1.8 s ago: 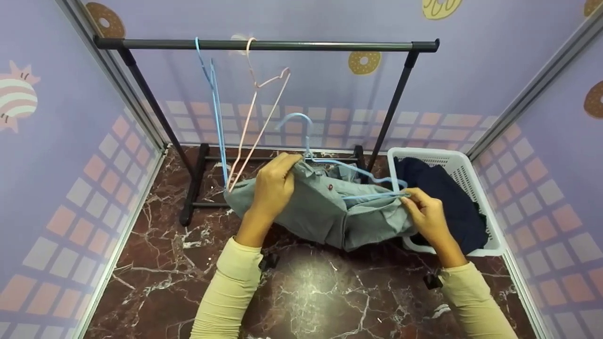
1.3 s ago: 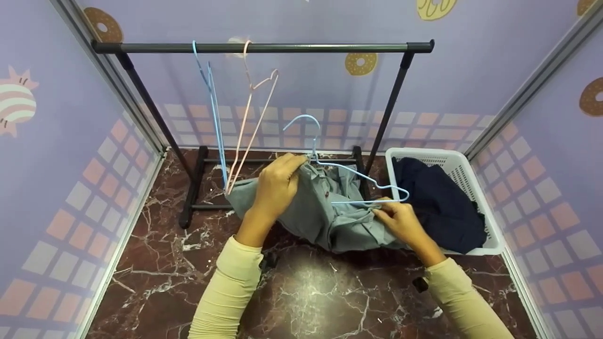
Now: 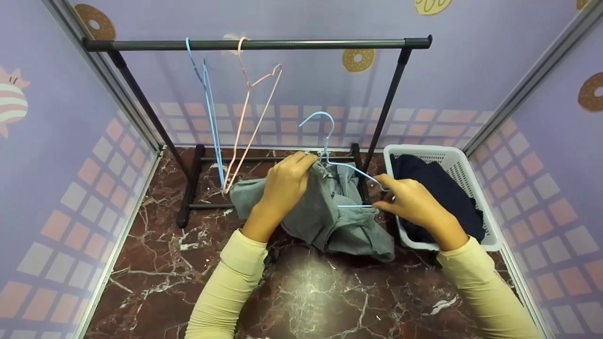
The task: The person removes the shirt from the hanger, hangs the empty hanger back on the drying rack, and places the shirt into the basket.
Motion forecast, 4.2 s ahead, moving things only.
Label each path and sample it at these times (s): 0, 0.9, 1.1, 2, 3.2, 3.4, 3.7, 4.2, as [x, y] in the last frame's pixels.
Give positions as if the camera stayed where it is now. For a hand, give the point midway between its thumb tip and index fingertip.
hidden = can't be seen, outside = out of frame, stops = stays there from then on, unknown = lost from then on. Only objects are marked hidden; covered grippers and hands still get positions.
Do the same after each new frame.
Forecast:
light blue hanger: [328, 177] [341, 178] [356, 177] [388, 168] [366, 175] stops
left hand: [307, 159] [304, 160] [298, 164] [297, 188] [315, 207] [312, 201] [308, 188] [295, 136]
right hand: [369, 192] [382, 194] [396, 192] [425, 194] [402, 204] stops

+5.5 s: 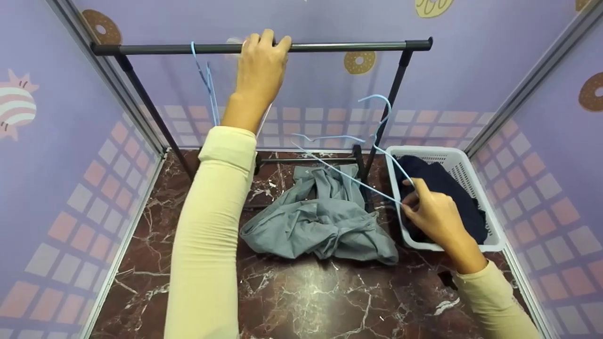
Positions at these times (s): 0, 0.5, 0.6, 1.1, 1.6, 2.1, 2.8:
light blue hanger: [363, 157] [351, 118] [346, 110] [326, 102] [320, 105] [317, 109] [320, 116]
left hand: [284, 47] [287, 45] [286, 44] [286, 45] [285, 45] [284, 48] [295, 90]
right hand: [400, 189] [392, 156] [389, 148] [368, 137] [357, 145] [345, 162] [372, 189]

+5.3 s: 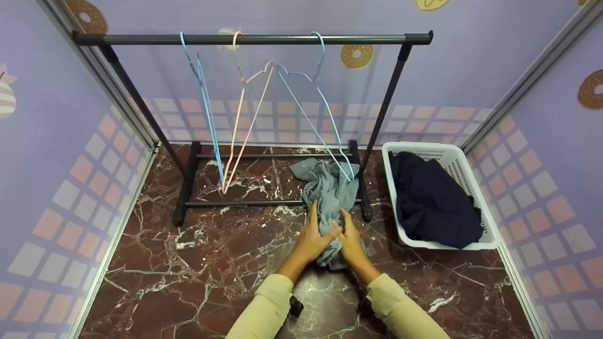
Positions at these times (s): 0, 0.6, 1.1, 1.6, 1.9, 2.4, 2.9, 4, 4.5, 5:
gray-green button-up shirt: [330, 209] [329, 211] [327, 217] [317, 228] [315, 230] [312, 233] [310, 235] [340, 232] [371, 228] [410, 202]
left hand: [322, 209] [321, 216] [311, 219] [303, 229] [301, 226] [285, 219] [283, 213] [320, 208] [358, 212] [395, 188]
right hand: [333, 210] [336, 212] [350, 208] [338, 188] [321, 201] [330, 219] [327, 220] [354, 198] [388, 193] [426, 161]

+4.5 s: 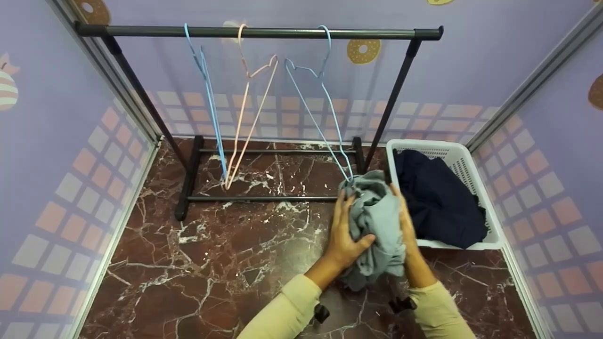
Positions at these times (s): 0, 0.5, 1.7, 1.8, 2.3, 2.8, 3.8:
gray-green button-up shirt: [374, 226] [415, 201] [444, 195] [442, 195] [449, 196] [447, 197] [450, 191]
left hand: [361, 210] [401, 186] [420, 177] [413, 177] [368, 191] [324, 196] [305, 194]
right hand: [392, 191] [432, 159] [458, 152] [451, 156] [412, 183] [402, 199] [409, 193]

